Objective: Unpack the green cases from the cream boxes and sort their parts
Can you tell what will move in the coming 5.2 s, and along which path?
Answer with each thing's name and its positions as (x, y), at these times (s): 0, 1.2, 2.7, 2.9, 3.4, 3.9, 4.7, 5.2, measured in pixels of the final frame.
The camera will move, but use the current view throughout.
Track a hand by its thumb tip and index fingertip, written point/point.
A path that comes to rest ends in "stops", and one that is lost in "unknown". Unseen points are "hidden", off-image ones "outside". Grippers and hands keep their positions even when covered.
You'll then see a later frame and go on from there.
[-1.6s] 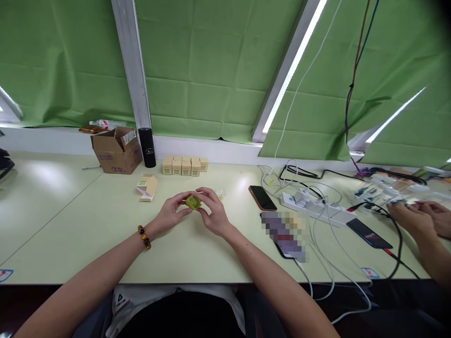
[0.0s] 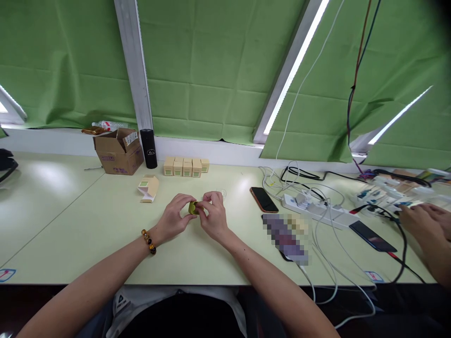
green case base: (193, 207) (174, 189) (170, 189) (169, 192) stops
left hand: (195, 213)/(197, 202) (175, 194)/(173, 183) (169, 192)/(167, 198) (167, 196)/(167, 201) (166, 196)/(168, 202) (173, 194)/(177, 197) (178, 199)/(179, 202) (179, 199)/(181, 202)
right hand: (200, 205)/(194, 208) (195, 196)/(192, 199) (189, 220)/(184, 220) (189, 219)/(184, 221) (189, 219)/(185, 221) (201, 197)/(196, 200) (210, 173)/(209, 159) (209, 172)/(206, 162)

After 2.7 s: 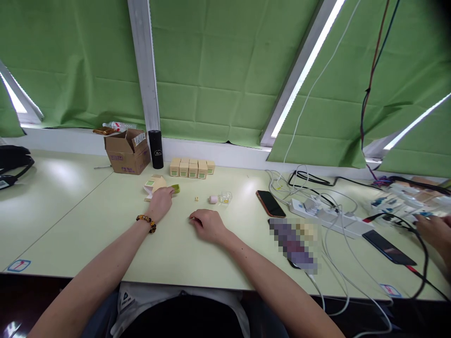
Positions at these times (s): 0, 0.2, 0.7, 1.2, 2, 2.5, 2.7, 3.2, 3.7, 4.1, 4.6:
cream box with green label: (211, 167) (211, 167) (211, 167) (211, 167) (211, 167) (210, 168) (210, 169) (204, 195) (195, 210) (194, 209) (201, 206)
left hand: (174, 192)/(173, 198) (173, 196)/(172, 201) (171, 196)/(173, 202) (178, 194)/(183, 197) (183, 199)/(184, 202) (185, 199)/(187, 202) (184, 200)/(186, 203) (185, 194)/(187, 189) (184, 205)/(190, 195) (182, 206)/(186, 197) (197, 217)/(196, 203)
right hand: (194, 220)/(189, 221) (194, 220)/(189, 221) (194, 220)/(190, 222) (207, 198)/(202, 201) (215, 175)/(215, 160) (214, 174)/(212, 164) (216, 174)/(212, 164) (206, 193)/(214, 183) (199, 221)/(201, 199) (205, 217)/(204, 200) (205, 215)/(203, 200)

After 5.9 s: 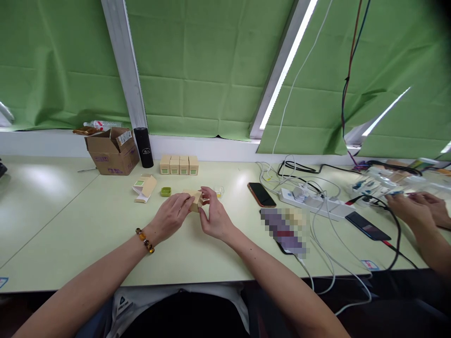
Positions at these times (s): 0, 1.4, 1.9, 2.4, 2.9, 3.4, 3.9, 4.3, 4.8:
cream box with green label: (195, 200) (195, 197) (194, 200) (189, 198) (180, 185) (183, 186) (184, 190) (183, 189) (193, 199)
green case with pink insert: hidden (194, 198) (197, 198) (200, 197) (200, 205) (197, 213) (197, 213) (192, 216) (193, 216)
clear plastic lid: hidden hidden hidden hidden (196, 211) (193, 217) (193, 218) (191, 221) (191, 222)
left hand: (188, 208)/(196, 198) (188, 208)/(193, 188) (185, 208)/(199, 193) (184, 205)/(198, 192) (177, 192)/(171, 177) (174, 188)/(180, 185) (175, 189)/(182, 186) (173, 189)/(179, 184) (180, 193)/(187, 185)
right hand: (199, 209)/(200, 188) (211, 204)/(201, 200) (206, 202)/(202, 202) (203, 196)/(205, 200) (200, 199)/(206, 203) (199, 206)/(200, 212) (200, 205)/(199, 211) (195, 209)/(192, 212) (198, 203)/(194, 195)

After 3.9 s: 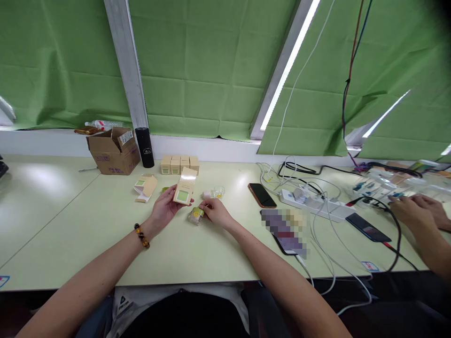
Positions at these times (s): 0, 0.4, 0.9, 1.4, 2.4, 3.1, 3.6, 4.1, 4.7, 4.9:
cream box with green label: (185, 190) (183, 189) (193, 199) (197, 194) (198, 191) (197, 195) (208, 188) (197, 208) (164, 168) (155, 167)
left hand: (176, 190)/(183, 186) (174, 189)/(180, 184) (181, 193)/(188, 186) (189, 204)/(189, 186) (189, 209)/(190, 190) (194, 206)/(191, 196) (187, 200)/(186, 189) (188, 206)/(187, 196) (163, 178)/(161, 177) (150, 171)/(151, 173)
right hand: (201, 206)/(199, 211) (196, 209)/(192, 212) (198, 203)/(195, 195) (203, 196)/(201, 189) (204, 194)/(202, 190) (202, 198)/(198, 194) (210, 192)/(211, 187) (204, 210)/(199, 208) (211, 201)/(214, 190) (210, 201)/(212, 191)

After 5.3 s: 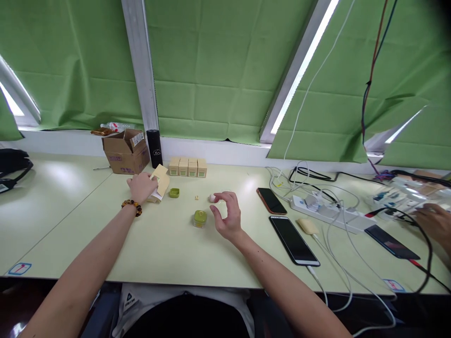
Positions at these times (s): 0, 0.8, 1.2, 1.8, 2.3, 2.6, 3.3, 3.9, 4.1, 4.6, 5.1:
green case with pink insert: (200, 218) (200, 218) (200, 218) (200, 217) (204, 205) (206, 200) (196, 192) (205, 201) (206, 202) (210, 206) (202, 219)
clear plastic lid: (199, 224) (199, 224) (199, 224) (199, 223) (200, 203) (203, 200) (193, 196) (201, 202) (200, 203) (194, 195) (189, 189)
left hand: (155, 179)/(154, 184) (148, 182)/(143, 177) (148, 186)/(145, 180) (159, 177)/(158, 170) (190, 200)/(195, 193) (200, 212)/(201, 195) (189, 191)/(195, 194) (198, 208)/(202, 196) (199, 210)/(204, 196) (195, 202)/(192, 188) (188, 192)/(190, 185)
right hand: (214, 205)/(213, 197) (213, 206)/(210, 199) (213, 206)/(209, 199) (200, 230)/(200, 206) (198, 215)/(200, 204) (202, 207)/(204, 199) (208, 203)/(207, 198) (209, 200)/(211, 201) (210, 199)/(213, 202) (210, 198)/(215, 203) (204, 211)/(206, 213)

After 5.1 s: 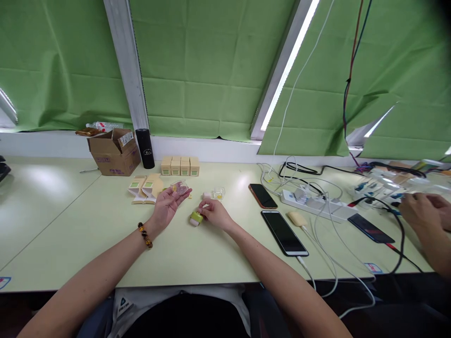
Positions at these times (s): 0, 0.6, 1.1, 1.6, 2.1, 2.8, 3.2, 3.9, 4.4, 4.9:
clear plastic lid: (181, 189) (186, 192) (197, 198) (233, 191) hidden hidden hidden hidden hidden hidden
left hand: (180, 192)/(183, 185) (191, 200)/(182, 187) (194, 209)/(192, 194) (188, 207)/(193, 198) stops
right hand: (197, 210)/(200, 211) (201, 203)/(198, 200) (201, 202)/(200, 200) (237, 195)/(231, 185) (219, 194)/(216, 184) (212, 196)/(209, 191) (223, 196)/(221, 187) (221, 191)/(220, 188) (219, 192)/(216, 181) (210, 190)/(208, 186)

